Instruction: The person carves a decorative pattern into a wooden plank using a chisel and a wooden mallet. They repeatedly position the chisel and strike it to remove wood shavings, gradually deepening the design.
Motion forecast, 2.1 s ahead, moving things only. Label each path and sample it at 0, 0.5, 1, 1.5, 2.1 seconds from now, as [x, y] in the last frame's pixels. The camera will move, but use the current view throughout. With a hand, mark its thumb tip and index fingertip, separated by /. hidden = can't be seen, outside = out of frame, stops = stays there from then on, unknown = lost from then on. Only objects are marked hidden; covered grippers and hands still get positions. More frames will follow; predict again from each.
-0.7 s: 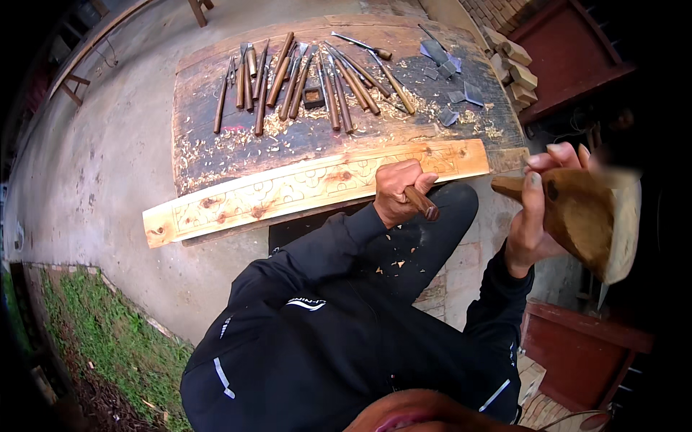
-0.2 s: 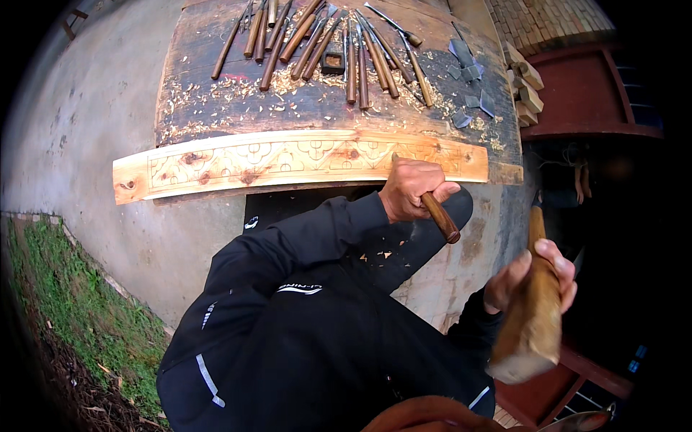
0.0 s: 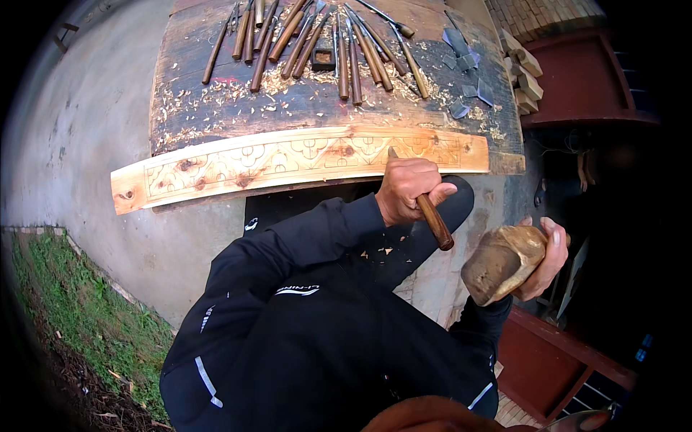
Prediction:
chisel with dark wooden handle: [424, 203] [338, 88] [341, 93] [346, 94] [410, 111]
wooden mallet: [511, 259] [459, 211] [451, 208] [449, 207] [495, 107]
left hand: [455, 190]/[423, 191] [359, 59]/[359, 107] [362, 69]/[361, 111] [371, 72]/[367, 113] [435, 113]/[417, 132]
right hand: [530, 222]/[556, 228] [452, 205]/[452, 188] [439, 208]/[439, 198] [434, 207]/[437, 200] [507, 100]/[510, 66]

